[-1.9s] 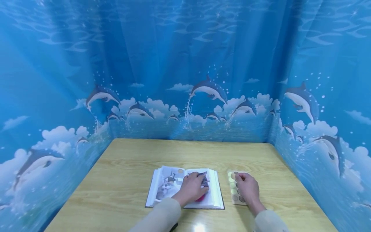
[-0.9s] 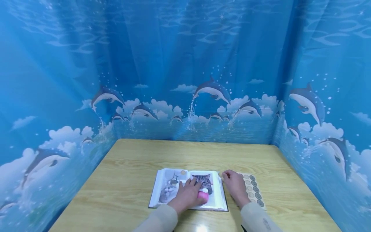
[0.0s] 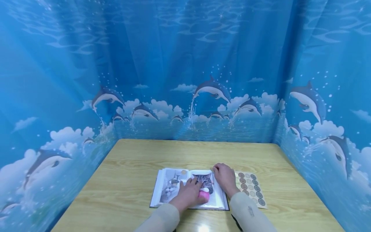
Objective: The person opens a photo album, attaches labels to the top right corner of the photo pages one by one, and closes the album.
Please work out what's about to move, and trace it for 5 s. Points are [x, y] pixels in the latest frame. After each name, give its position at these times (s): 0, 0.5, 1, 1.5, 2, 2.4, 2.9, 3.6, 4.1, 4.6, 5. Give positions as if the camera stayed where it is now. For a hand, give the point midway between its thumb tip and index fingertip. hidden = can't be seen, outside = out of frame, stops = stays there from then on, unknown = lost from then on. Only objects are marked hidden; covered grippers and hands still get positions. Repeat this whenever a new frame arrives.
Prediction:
right hand: [213, 168] [211, 170] [209, 173] [209, 177] [208, 178] [207, 178] [207, 178] stops

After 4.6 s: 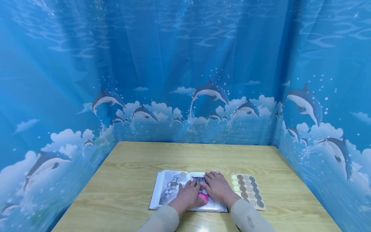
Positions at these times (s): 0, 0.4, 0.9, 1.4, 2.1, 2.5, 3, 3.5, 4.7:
right hand: [202, 180] [203, 181] [205, 182] [205, 180] [205, 180] [205, 179] [207, 180] [215, 181] [217, 186]

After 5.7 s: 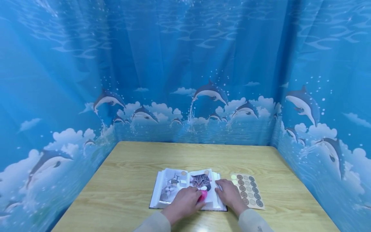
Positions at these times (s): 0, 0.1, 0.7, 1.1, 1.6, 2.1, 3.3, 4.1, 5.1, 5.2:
photo album page with cat pictures: [202, 186] [202, 186] [199, 182] [192, 181] [183, 184] [179, 185] [175, 187] [176, 184] stops
left hand: [203, 201] [202, 201] [200, 192] [191, 188] [177, 187] [167, 191] [160, 201] [159, 195] [187, 188] [190, 187]
right hand: [216, 185] [216, 185] [216, 186] [216, 185] [216, 185] [216, 185] [216, 185] [217, 184] [234, 182] [236, 182]

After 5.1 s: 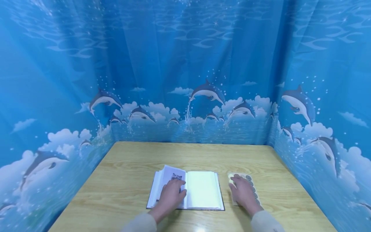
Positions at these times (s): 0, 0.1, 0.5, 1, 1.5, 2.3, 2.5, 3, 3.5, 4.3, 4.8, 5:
sheet of round stickers: [246, 180] [246, 180] [246, 180] [246, 180] [246, 180] [246, 180] [246, 180] [241, 186] [239, 183] [238, 179] [236, 177] [236, 176]
left hand: [185, 188] [187, 187] [198, 187] [216, 188] [228, 189] [228, 192] [229, 194] [234, 189] [234, 182] [229, 180] [231, 183] [233, 187]
right hand: [231, 181] [233, 181] [244, 183] [254, 185] [256, 187] [256, 190] [256, 191] [250, 187] [245, 185] [244, 179] [245, 176] [245, 175]

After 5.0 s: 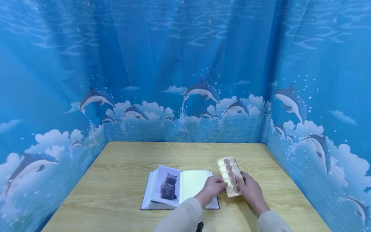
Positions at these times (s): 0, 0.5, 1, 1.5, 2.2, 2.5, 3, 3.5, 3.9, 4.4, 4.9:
sheet of round stickers: [231, 177] [230, 176] [224, 175] [218, 170] [214, 166] [214, 165] [214, 165] [213, 165] stops
round pale yellow sticker: [230, 190] [230, 190] [230, 190] [230, 190] hidden hidden hidden [221, 180] [220, 180] [219, 180] [217, 180]
left hand: [228, 186] [228, 187] [226, 183] [222, 178] [220, 176] [221, 176] [221, 177] [220, 178] stops
right hand: [239, 173] [239, 173] [237, 172] [229, 175] [222, 178] [222, 179] [223, 179] [223, 179] [221, 180] stops

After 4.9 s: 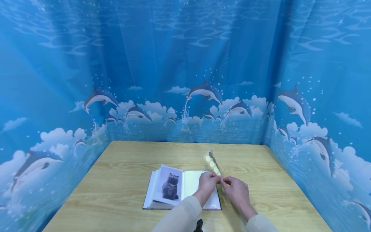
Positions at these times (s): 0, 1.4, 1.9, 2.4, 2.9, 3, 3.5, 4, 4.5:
sheet of round stickers: [213, 165] [214, 167] [215, 172] [231, 185] stops
round pale yellow sticker: [221, 180] [225, 180] [233, 179] [234, 178] [232, 178] [232, 178] [226, 178] [221, 178] [214, 177]
left hand: [220, 179] [220, 177] [219, 179] [226, 189] [221, 185] [221, 186] [210, 186] [199, 186] [183, 187]
right hand: [222, 181] [227, 181] [236, 178] [237, 178] [235, 177] [234, 177] [229, 179] [224, 178] [217, 177]

